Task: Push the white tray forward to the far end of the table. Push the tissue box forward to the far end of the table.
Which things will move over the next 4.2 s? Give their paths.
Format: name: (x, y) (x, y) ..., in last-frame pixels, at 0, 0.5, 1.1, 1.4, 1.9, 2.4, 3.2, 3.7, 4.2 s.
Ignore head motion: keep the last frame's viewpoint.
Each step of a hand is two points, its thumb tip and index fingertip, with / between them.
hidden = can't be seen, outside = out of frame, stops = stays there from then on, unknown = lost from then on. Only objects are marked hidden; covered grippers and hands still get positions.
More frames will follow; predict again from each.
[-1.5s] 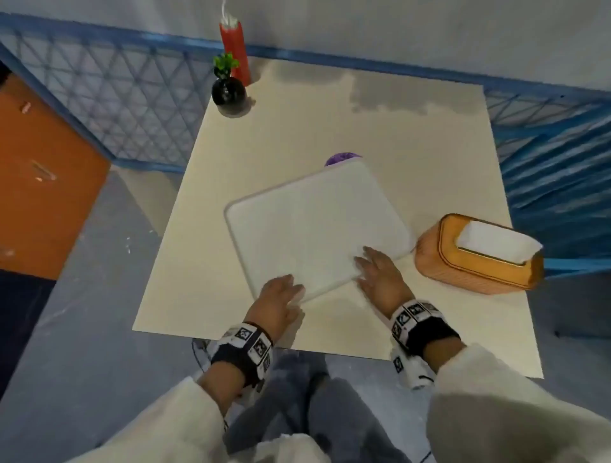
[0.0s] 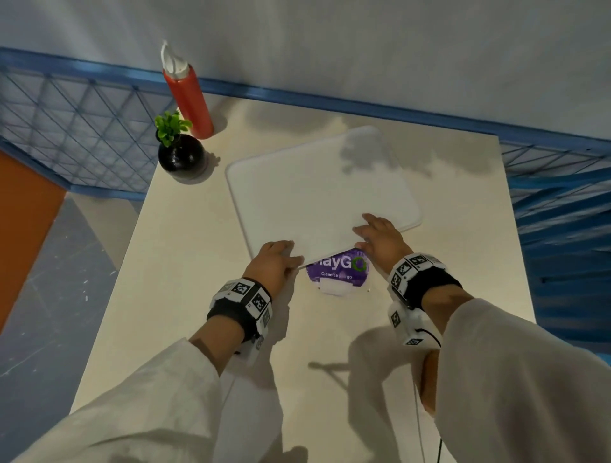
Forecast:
white tray: (323, 198) (332, 178) (337, 168) stops
orange tissue box: (525, 400) (525, 400) (525, 400) (525, 400) (525, 400) (501, 400) (476, 319) (472, 197) (467, 186)
left hand: (299, 263)/(294, 245) (286, 238)/(299, 231) (271, 213)/(292, 204) (270, 209)/(292, 201) (271, 228)/(287, 209) (370, 412)/(390, 410) (493, 338)/(463, 314) (481, 185)/(457, 180) (478, 171)/(449, 168)
right hand: (358, 244)/(356, 229) (356, 227)/(357, 214) (344, 217)/(348, 206) (343, 216)/(347, 205) (349, 221)/(356, 203) (552, 445)/(543, 424) (562, 354)/(576, 338) (535, 199)/(542, 199) (525, 183)/(532, 186)

